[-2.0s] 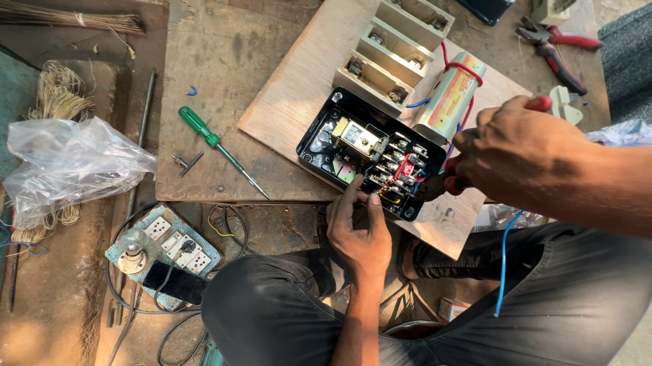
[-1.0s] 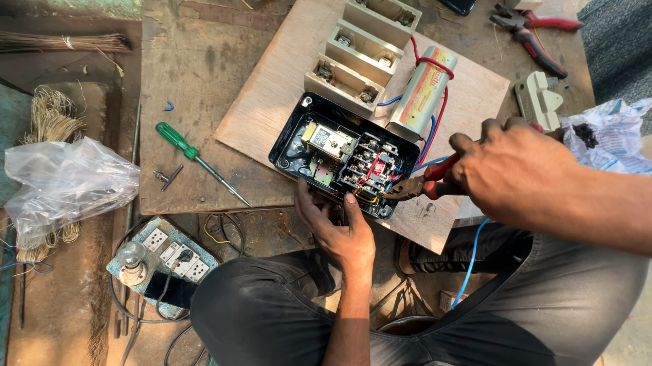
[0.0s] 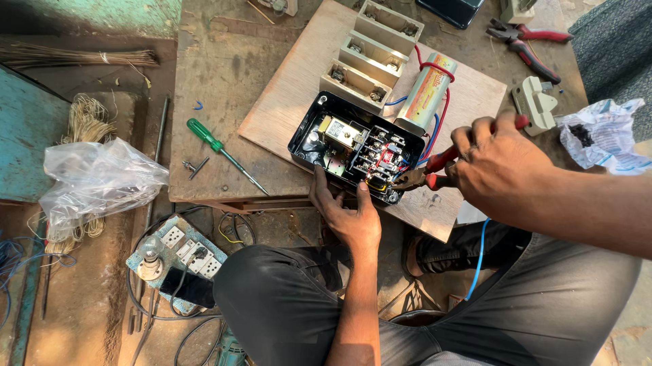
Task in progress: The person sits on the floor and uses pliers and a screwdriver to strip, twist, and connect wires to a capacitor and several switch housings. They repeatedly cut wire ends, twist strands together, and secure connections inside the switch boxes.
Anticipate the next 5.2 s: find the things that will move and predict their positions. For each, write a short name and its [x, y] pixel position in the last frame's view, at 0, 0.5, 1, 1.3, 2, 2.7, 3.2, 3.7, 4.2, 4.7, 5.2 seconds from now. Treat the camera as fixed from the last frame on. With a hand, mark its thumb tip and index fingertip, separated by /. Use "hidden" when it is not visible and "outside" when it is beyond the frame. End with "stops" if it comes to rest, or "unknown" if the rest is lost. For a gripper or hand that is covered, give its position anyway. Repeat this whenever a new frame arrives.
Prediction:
red-handled pliers: [438, 170] [440, 162] [435, 165] [431, 163] [438, 173] [432, 160] [454, 162] [449, 155] [460, 146] [449, 158] [446, 147]
green-handled screwdriver: [223, 151] [223, 151] [223, 151] [223, 151] [223, 151] [216, 151] [230, 136] [396, 121] [402, 120] [405, 109] [408, 115]
long blue wire: [483, 232] [484, 228] [483, 232] [474, 230] [462, 240] [479, 230] [499, 222] [483, 249] [498, 225] [484, 237] [488, 229]
left hand: [363, 182]/[318, 164] [363, 183]/[317, 162] [364, 186]/[318, 163] [364, 184]/[318, 160] [362, 184]/[314, 161] [227, 139]/[194, 149] [215, 124]/[211, 121] [400, 110]/[415, 116] [428, 107]/[417, 128] [434, 97]/[426, 89] [429, 104]/[428, 107]
right hand: [479, 185]/[475, 164] [462, 166]/[475, 157] [465, 171]/[472, 157] [464, 176]/[476, 154] [462, 175]/[479, 177] [461, 167]/[463, 155] [471, 189]/[466, 146] [477, 156]/[503, 124] [476, 151]/[502, 118] [467, 167]/[496, 139] [456, 157]/[487, 126]

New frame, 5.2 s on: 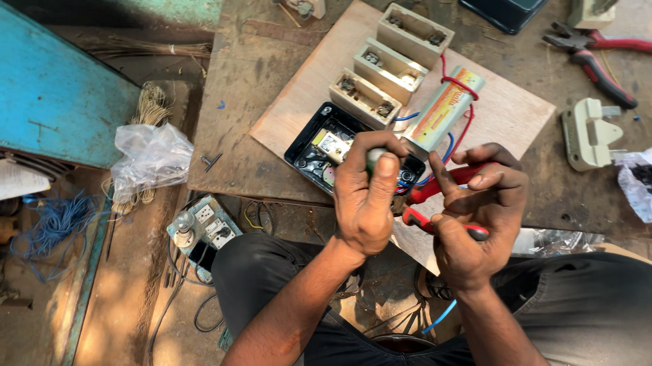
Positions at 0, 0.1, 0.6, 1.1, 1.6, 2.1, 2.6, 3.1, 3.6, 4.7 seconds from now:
red-handled pliers: [424, 203] [421, 204] [426, 208] [432, 207] [432, 210] [433, 213] [435, 215] [434, 212] [436, 214] [434, 219]
green-handled screwdriver: [378, 161] [379, 160] [395, 162] [392, 168] hidden hidden hidden hidden hidden hidden
long blue wire: [442, 316] [440, 315] [440, 317] [449, 321] [450, 324] [530, 245] [536, 251] [536, 242] [535, 249] [542, 266]
left hand: [387, 159]/[400, 156] [388, 160]/[401, 157] [400, 170]/[411, 153] [370, 134]/[405, 155] [374, 133]/[392, 142] [392, 141]/[398, 169] [371, 125]/[391, 150] [387, 131]/[400, 138] [401, 127]/[409, 151] [392, 137]/[383, 174]
right hand: [438, 216]/[476, 189] [440, 214]/[473, 190] [456, 219]/[497, 217] [447, 225]/[491, 219] [443, 226]/[489, 220] [442, 230]/[484, 226] [440, 225]/[488, 227] [442, 226]/[484, 225] [436, 224]/[481, 225] [444, 232]/[477, 229]

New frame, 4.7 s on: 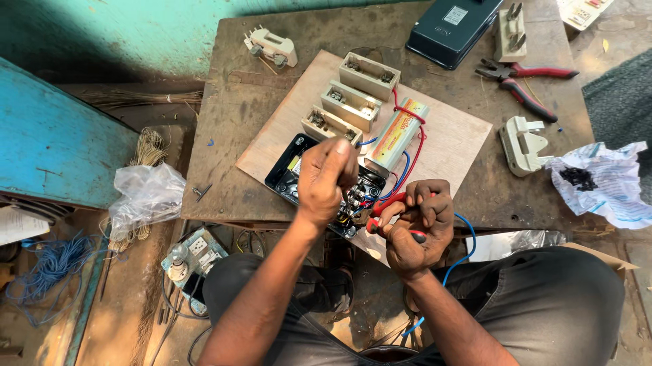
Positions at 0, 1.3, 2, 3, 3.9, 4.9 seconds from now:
left hand: [339, 146]/[338, 177] [342, 149]/[359, 159] [353, 149]/[367, 152] [334, 140]/[351, 152] [336, 125]/[351, 140] [345, 138]/[359, 149]

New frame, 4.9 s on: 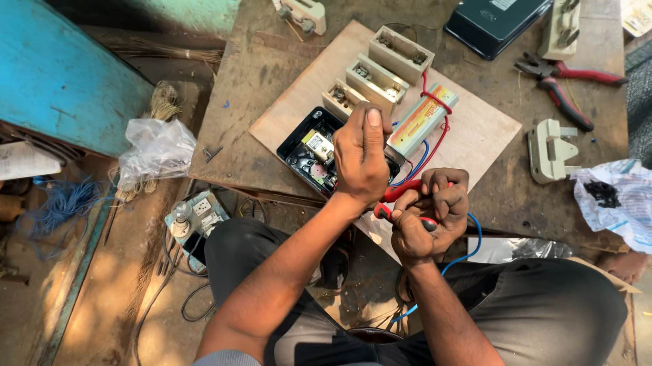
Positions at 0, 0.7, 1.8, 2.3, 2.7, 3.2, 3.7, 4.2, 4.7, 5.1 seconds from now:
red-handled pliers: [395, 201] [480, 198] [510, 129] [520, 168] stops
green-handled screwdriver: hidden [235, 125] [228, 110] stops
long blue wire: [479, 244] [482, 244] [482, 244] [482, 233] [445, 276] [490, 241] [570, 198] [544, 209] [482, 238] [468, 244]
left hand: [374, 114]/[386, 128] [216, 98]/[235, 115] [356, 205]/[350, 138] [358, 207]/[353, 141] [355, 206]/[353, 142] [357, 174]/[346, 144] [399, 208]/[403, 177] [411, 195]/[413, 165] [416, 191]/[418, 167] [396, 105]/[406, 101]
right hand: [407, 210]/[436, 209] [524, 189]/[562, 164] [491, 131]/[499, 112] [370, 227]/[362, 194] [406, 220]/[390, 193] [438, 303]/[437, 299] outside [637, 112]/[632, 101] [486, 140]/[480, 139] [469, 154]/[458, 153]

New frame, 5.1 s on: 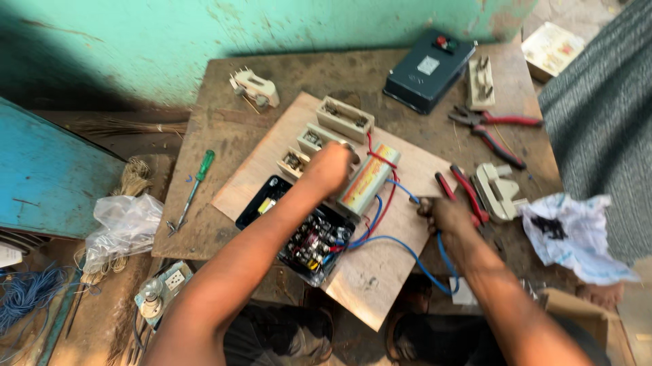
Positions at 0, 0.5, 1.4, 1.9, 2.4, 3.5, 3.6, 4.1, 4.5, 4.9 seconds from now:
long blue wire: [444, 288] [431, 270] [416, 255] [442, 267] [448, 272] [437, 275] [435, 272] [446, 255] [445, 254] [452, 253]
left hand: [346, 167]/[355, 162] [341, 169]/[349, 170] [392, 184]/[393, 173] [380, 158]/[383, 153] [352, 161]/[356, 150] [343, 166]/[359, 160] [342, 166]/[355, 162] [352, 166]/[356, 157] [353, 163]/[352, 160] [349, 164]/[352, 138]
right hand: [427, 199]/[417, 200] [402, 190]/[399, 188] [418, 231]/[416, 228] [438, 216]/[438, 204] [443, 200]/[448, 196] [416, 197]/[415, 198] [409, 193]/[407, 194] [435, 223]/[447, 208] [457, 213]/[444, 189] [442, 206]/[436, 195]

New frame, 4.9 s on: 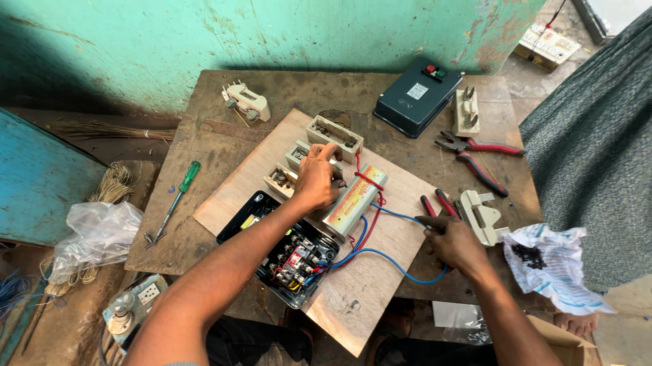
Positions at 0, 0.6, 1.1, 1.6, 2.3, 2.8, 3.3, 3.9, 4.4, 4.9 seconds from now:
long blue wire: [433, 281] [393, 248] [330, 176] [290, 151] [300, 145] [343, 193] [407, 193] [388, 229] [383, 200] [399, 189]
left hand: [338, 186]/[341, 161] [311, 133]/[311, 138] [261, 105]/[253, 111] [233, 61]/[231, 66] [280, 76]/[292, 95] [375, 111]/[382, 121] [366, 172]/[368, 163] [356, 206]/[357, 198] [358, 184]/[357, 181] [360, 177]/[358, 173]
right hand: [426, 233]/[422, 221] [394, 232]/[406, 213] [398, 211]/[411, 210] [358, 253]/[351, 238] [372, 262]/[356, 247] [380, 224]/[389, 209] [447, 192]/[449, 187] [411, 238]/[404, 225] [401, 213]/[384, 203] [409, 219]/[412, 209]

